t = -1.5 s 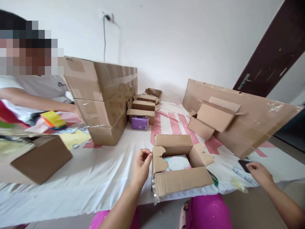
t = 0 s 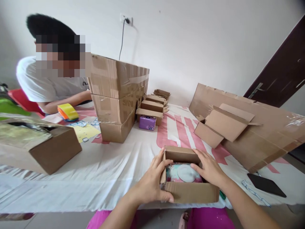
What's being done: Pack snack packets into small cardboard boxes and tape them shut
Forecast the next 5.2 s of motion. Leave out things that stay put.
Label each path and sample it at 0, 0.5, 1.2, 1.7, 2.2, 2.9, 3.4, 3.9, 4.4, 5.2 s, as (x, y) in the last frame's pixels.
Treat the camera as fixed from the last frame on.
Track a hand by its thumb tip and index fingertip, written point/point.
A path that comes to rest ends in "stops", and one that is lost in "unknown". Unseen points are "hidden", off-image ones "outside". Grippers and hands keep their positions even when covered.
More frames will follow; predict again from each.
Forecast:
small open cardboard box with notched flaps: (189, 177) (189, 177) (189, 177) (191, 174) (162, 144) (154, 138) stops
pink and teal wipes pack: (183, 174) (183, 174) (181, 175) (186, 172) (189, 176) (192, 180) (194, 180) (194, 182) (213, 179) (211, 146)
left hand: (174, 203)/(171, 162) (174, 204)/(170, 170) (172, 209)/(173, 160) (172, 204)/(172, 159) (153, 165)/(144, 142) (134, 149)/(131, 138) (186, 185)/(180, 173) (190, 185)/(175, 162) (208, 183)/(189, 151) (208, 147)/(189, 127)
right hand: (192, 161)/(192, 148) (190, 167)/(189, 154) (188, 186)/(184, 169) (192, 179)/(189, 162) unknown

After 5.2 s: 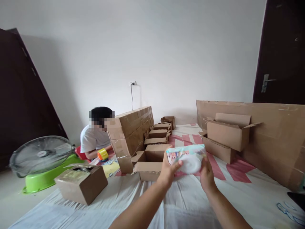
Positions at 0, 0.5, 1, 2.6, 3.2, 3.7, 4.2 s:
small open cardboard box with notched flaps: (152, 162) (152, 162) (152, 162) hidden (151, 151) (152, 147) (153, 146)
pink and teal wipes pack: (187, 161) (162, 202) (152, 185) (158, 179) (158, 181) (157, 180) (160, 178)
left hand: (182, 162)/(173, 148) (155, 205)/(149, 183) (141, 184)/(136, 174) (154, 169)/(152, 162) (155, 169)/(154, 167) (154, 169)/(154, 167) unknown
right hand: (204, 157)/(196, 155) (176, 203)/(171, 188) (174, 223)/(168, 205) unknown

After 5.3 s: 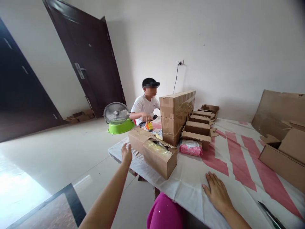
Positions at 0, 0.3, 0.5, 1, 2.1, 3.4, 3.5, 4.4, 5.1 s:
cardboard box with torn taped flap: (160, 156) (160, 156) (160, 156) (159, 156) (222, 191) (235, 197) (234, 196) (232, 195) (232, 194)
small taped-shut cardboard box: (140, 139) (140, 139) (142, 137) (141, 137) (172, 155) (169, 152) stops
green utility knife: (273, 218) (273, 218) (273, 218) (273, 218) (273, 218) (289, 219) (292, 204) hidden (286, 224)
right hand: (204, 185)/(207, 175) (205, 185)/(207, 176) (202, 183)/(206, 172) (159, 169)/(161, 145) (250, 212)/(231, 185) (279, 209)/(287, 210) (282, 196)/(292, 195) unknown

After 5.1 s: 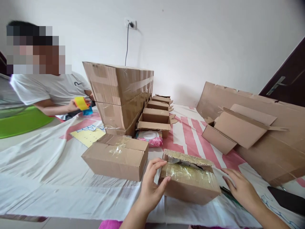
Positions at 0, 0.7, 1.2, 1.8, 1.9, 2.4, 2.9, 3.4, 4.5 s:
cardboard box with torn taped flap: (190, 177) (185, 182) (189, 180) (193, 177) (193, 177) (194, 180) (193, 177) (189, 173) (192, 175)
white snack packet: hidden (187, 169) (187, 169) (187, 169) (187, 169) (187, 169) (187, 169) (187, 169) (185, 175)
left hand: (167, 174)/(165, 163) (152, 173)/(162, 166) (177, 189)/(172, 166) (178, 190)/(173, 171) (178, 190)/(176, 176) (174, 180)/(165, 157) (180, 186)/(167, 170) (180, 194)/(164, 183) (180, 196)/(172, 182)
right hand: (225, 178)/(220, 172) (205, 204)/(200, 204) (204, 195)/(197, 180) (214, 171)/(211, 168) (218, 172)/(213, 166) (215, 177)/(212, 169) (200, 190)/(195, 154) (186, 201)/(175, 177) (193, 171)/(193, 164)

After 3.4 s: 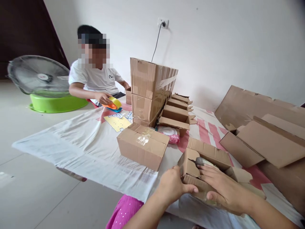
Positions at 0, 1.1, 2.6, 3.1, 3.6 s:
cardboard box with torn taped flap: (210, 175) (212, 178) (210, 172) (214, 210) outside
white snack packet: (206, 165) (203, 176) hidden hidden (221, 186)
left hand: (198, 193)/(181, 179) (199, 194)/(191, 179) (186, 171)/(177, 168) (187, 195)/(179, 184) (217, 224)/(222, 228)
right hand: (207, 201)/(194, 176) (212, 175)/(211, 168) (244, 193)/(237, 178) unknown

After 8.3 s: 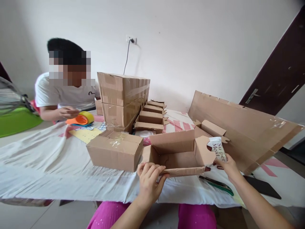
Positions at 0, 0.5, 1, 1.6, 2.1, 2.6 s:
small taped-shut cardboard box: (115, 150) (115, 150) (115, 150) (115, 150) (115, 150) (92, 159)
white snack packet: (217, 151) (194, 169) (187, 170) (188, 174) stops
small open cardboard box with notched flaps: (175, 155) (172, 153) (158, 148) (176, 157) (169, 147) (156, 144)
left hand: (166, 172)/(165, 169) (155, 164)/(156, 162) (154, 162)/(158, 161) (169, 164)/(169, 159) (159, 150)/(163, 142) (135, 155)/(130, 135)
right hand: (213, 158)/(218, 154) (194, 167)/(191, 169) (191, 177)/(191, 170) (201, 179)/(203, 169) (179, 159)/(182, 151) (167, 153)/(166, 153)

